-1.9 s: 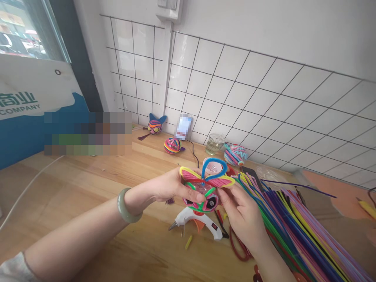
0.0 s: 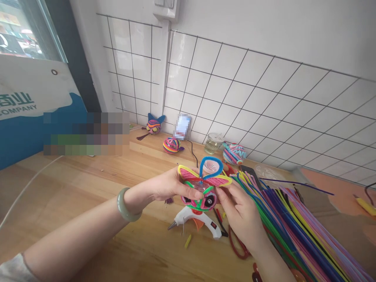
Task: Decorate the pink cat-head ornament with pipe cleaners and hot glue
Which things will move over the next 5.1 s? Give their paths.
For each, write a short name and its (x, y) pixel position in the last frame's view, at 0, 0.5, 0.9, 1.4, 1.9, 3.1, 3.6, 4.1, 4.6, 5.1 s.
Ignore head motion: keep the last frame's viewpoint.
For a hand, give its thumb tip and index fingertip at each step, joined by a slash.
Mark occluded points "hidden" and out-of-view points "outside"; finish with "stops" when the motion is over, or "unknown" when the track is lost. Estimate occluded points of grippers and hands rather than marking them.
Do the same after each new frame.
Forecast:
pink cat-head ornament: (200, 191) (200, 190) (200, 191) (200, 190) (199, 190) (199, 191) (198, 192) (203, 211) (212, 248) (208, 220)
left hand: (205, 199)/(207, 186) (205, 199)/(207, 187) (205, 199)/(206, 188) (204, 198)/(205, 190) stops
right hand: (218, 189)/(210, 189) (217, 189)/(209, 187) (217, 189)/(210, 188) (217, 190)/(208, 186) (217, 190)/(208, 185) (214, 191)/(205, 182) (214, 193)/(205, 187) (241, 186)/(229, 179) (237, 214)/(227, 215) (247, 191)/(237, 177)

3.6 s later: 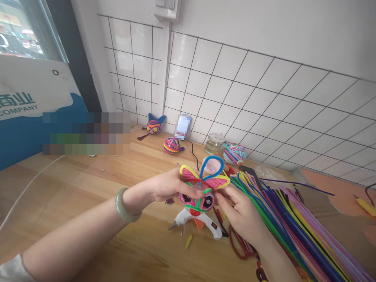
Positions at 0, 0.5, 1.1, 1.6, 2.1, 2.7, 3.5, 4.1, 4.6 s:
pink cat-head ornament: (199, 193) (204, 211) (214, 248) (209, 220) (202, 198) (202, 198) (201, 202) stops
right hand: (215, 193)/(206, 187) (242, 187)/(230, 179) (238, 214)/(228, 215) (248, 191)/(238, 177) (224, 191)/(218, 184) (221, 194)/(214, 186) (223, 199)/(214, 191) (222, 196)/(213, 190) (222, 198)/(212, 194)

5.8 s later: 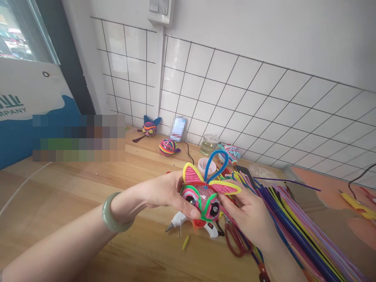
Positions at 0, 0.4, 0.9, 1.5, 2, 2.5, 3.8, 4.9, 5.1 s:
pink cat-head ornament: (202, 197) (203, 198) (202, 197) (201, 197) (200, 196) (201, 196) (199, 179) (219, 171) (229, 168)
left hand: (203, 222)/(218, 195) (203, 223)/(212, 198) (203, 222)/(210, 205) (202, 221)/(211, 201) (202, 221)/(212, 201) (202, 222)/(211, 200) (203, 199)/(202, 177) (189, 159)/(182, 162) (174, 146)/(171, 153)
right hand: (219, 193)/(209, 185) (219, 193)/(209, 185) (218, 193)/(209, 185) (218, 192)/(209, 185) (218, 192)/(208, 188) (218, 192)/(209, 188) (226, 185)/(227, 169) (230, 171)/(212, 172) (242, 168)/(225, 167)

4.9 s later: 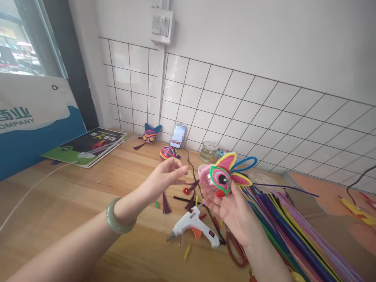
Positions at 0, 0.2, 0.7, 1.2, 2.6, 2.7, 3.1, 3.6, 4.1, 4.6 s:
pink cat-head ornament: (219, 178) (228, 175) (243, 175) (236, 178) (223, 180) (220, 184) (206, 192) (198, 174) (189, 166) (190, 168)
left hand: (190, 167)/(183, 170) (175, 155)/(172, 161) (180, 166)/(177, 166) (198, 191)/(192, 182) (196, 178)/(188, 185) (196, 178)/(187, 183) (204, 204)/(205, 176) (191, 183)/(195, 167) (186, 178)/(189, 162) (185, 180)/(189, 162)
right hand: (229, 179)/(211, 179) (240, 175)/(224, 174) (262, 174)/(238, 175) (253, 175)/(233, 181) (238, 180)/(216, 182) (234, 182)/(216, 182) (215, 194)/(209, 178) (225, 189)/(220, 178) (213, 201)/(213, 201) (219, 195)/(218, 192)

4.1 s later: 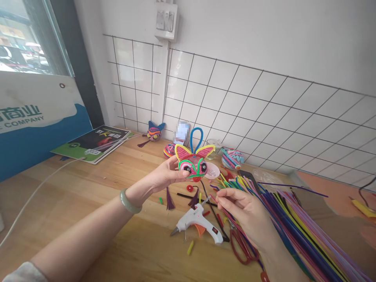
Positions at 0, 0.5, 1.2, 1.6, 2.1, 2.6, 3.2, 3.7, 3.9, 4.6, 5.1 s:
pink cat-head ornament: (193, 163) (194, 165) (183, 150) (186, 153) (188, 155) (188, 156) (189, 156) (188, 156) (188, 156) (189, 157) (190, 159)
bundle of colorful pipe cleaners: (295, 231) (295, 231) (295, 231) (295, 231) (295, 231) (295, 231) (306, 235) (307, 232) (307, 233) (310, 233) (310, 236)
bent yellow pipe cleaner: hidden hidden (260, 240) (278, 235) (301, 228) (292, 233) stops
dark blue pipe cleaner: hidden hidden hidden hidden (236, 197) (241, 200) (230, 186) (230, 186) (228, 184) (238, 202) (238, 202)
left hand: (190, 174)/(193, 159) (189, 176)/(193, 159) (181, 156)/(183, 148) (185, 160)/(186, 152) (186, 162)/(188, 153) (185, 161)/(186, 155) (186, 161)/(188, 155) (186, 161)/(189, 155) (186, 161)/(190, 155) stops
right hand: (217, 197)/(217, 198) (223, 192)/(222, 189) (238, 184)/(235, 180) (227, 204)/(228, 211) (236, 190)/(236, 194) (246, 184)/(242, 182) (254, 197)/(251, 201) (233, 194)/(232, 195) (232, 195)/(232, 195) (243, 193)/(244, 198) (252, 203)/(245, 206)

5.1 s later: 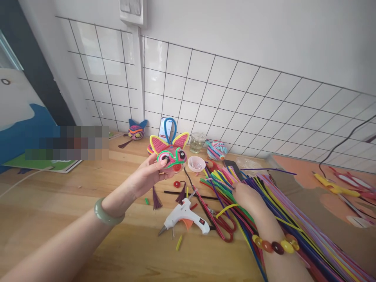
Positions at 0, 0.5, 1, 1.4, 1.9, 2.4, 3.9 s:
bundle of colorful pipe cleaners: (279, 215) (285, 219) (276, 215) (272, 212) stops
right hand: (236, 190)/(230, 194) (237, 185)/(229, 180) (231, 181)/(222, 178) (226, 182)/(223, 187) (235, 175)/(227, 169) (225, 183)/(221, 188) (222, 186)/(221, 190)

